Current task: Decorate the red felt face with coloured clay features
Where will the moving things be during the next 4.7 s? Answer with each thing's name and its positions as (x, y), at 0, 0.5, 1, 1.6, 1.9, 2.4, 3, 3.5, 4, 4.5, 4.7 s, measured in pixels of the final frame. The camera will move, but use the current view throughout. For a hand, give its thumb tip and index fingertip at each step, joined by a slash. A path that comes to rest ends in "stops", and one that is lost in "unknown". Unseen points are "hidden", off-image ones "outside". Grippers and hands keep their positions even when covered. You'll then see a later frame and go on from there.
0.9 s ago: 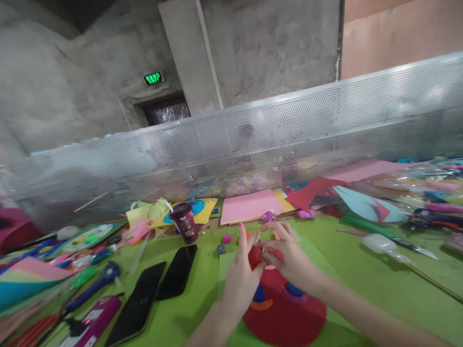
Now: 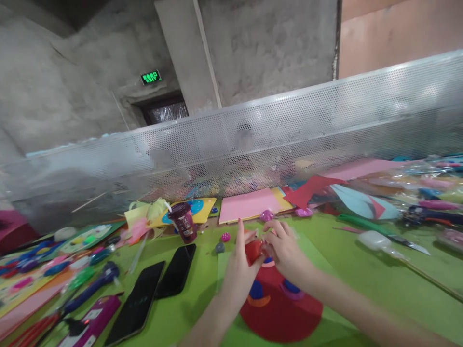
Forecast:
left hand: (262, 251)/(242, 220) (260, 257)/(251, 224) (260, 256)/(245, 222) (260, 257)/(249, 224) (259, 258)/(251, 224) (261, 255)/(247, 223) (258, 254)/(244, 221) (255, 253)/(242, 219) (256, 256)/(249, 222) stops
right hand: (269, 243)/(261, 246) (261, 246)/(255, 250) (265, 242)/(259, 246) (261, 255)/(258, 255) (267, 252)/(267, 263) (271, 228)/(267, 232) (266, 236)/(262, 240) (268, 236)/(256, 228) (263, 246)/(258, 245) (265, 252)/(257, 255) (265, 252)/(259, 256)

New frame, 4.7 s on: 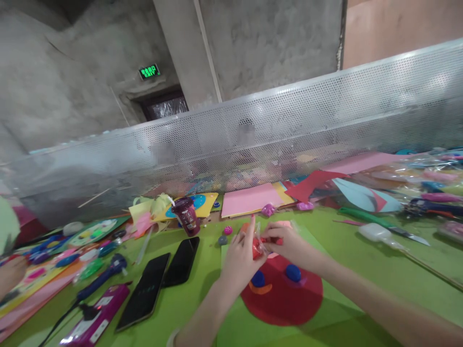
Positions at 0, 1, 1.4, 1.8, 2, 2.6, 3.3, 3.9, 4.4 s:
left hand: (259, 249)/(253, 215) (259, 243)/(242, 211) (261, 245)/(247, 214) (256, 248)/(245, 214) (257, 253)/(248, 216) (253, 234)/(245, 216) (253, 228)/(237, 212) (256, 231)/(235, 211) (254, 230)/(232, 210)
right hand: (266, 243)/(260, 247) (268, 227)/(266, 234) (268, 228)/(268, 239) (264, 237)/(267, 248) (262, 243)/(265, 254) (267, 233)/(265, 238) (264, 231)/(273, 238) (266, 233)/(269, 237) (268, 232)/(268, 238)

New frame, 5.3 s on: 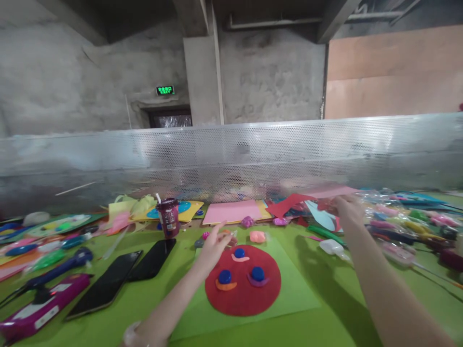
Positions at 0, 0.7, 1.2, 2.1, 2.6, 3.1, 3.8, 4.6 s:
left hand: (232, 232)/(227, 219) (233, 236)/(223, 221) (237, 239)/(236, 230) (227, 233)/(225, 232) (228, 233)/(231, 227) (227, 233)/(229, 224) (225, 230)/(223, 221) (228, 228)/(213, 208)

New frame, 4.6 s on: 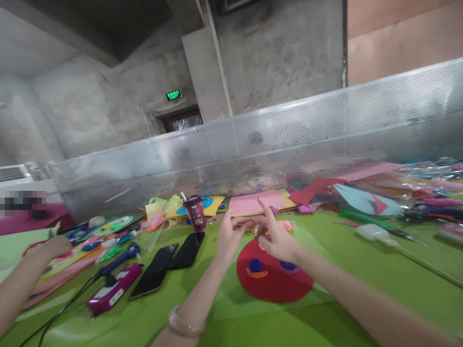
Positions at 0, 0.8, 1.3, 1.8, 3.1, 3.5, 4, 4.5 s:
left hand: (253, 220)/(236, 202) (245, 217)/(238, 208) (250, 219)/(243, 209) (257, 221)/(249, 213) (267, 235)/(267, 229) (268, 234)/(269, 231) (271, 240)/(269, 229) (267, 235)/(266, 229)

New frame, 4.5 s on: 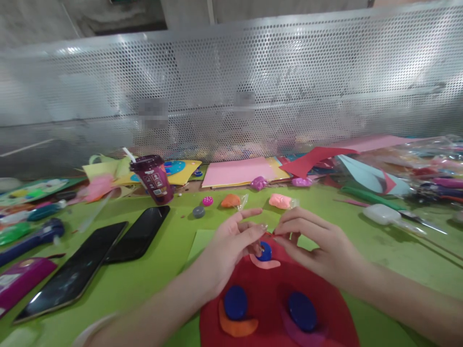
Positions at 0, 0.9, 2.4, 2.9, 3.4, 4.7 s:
small piece of red clay: (271, 234) (272, 232) (269, 232) (276, 217) hidden hidden
right hand: (282, 237)/(276, 239) (284, 235)/(275, 236) (282, 232)/(273, 235) (284, 219)/(279, 224) (282, 265)/(282, 272) (305, 289)/(291, 307)

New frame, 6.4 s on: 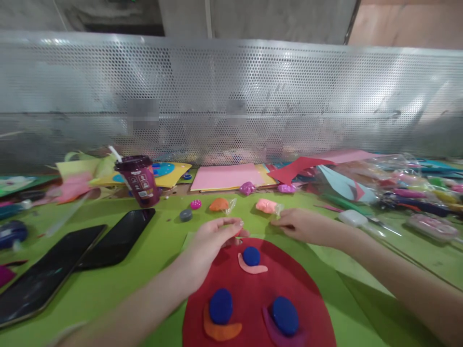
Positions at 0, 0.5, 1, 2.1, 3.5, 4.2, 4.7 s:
thin pink sculpting tool: (331, 207) (331, 207) (331, 207) hidden (295, 201) (285, 210) (285, 207)

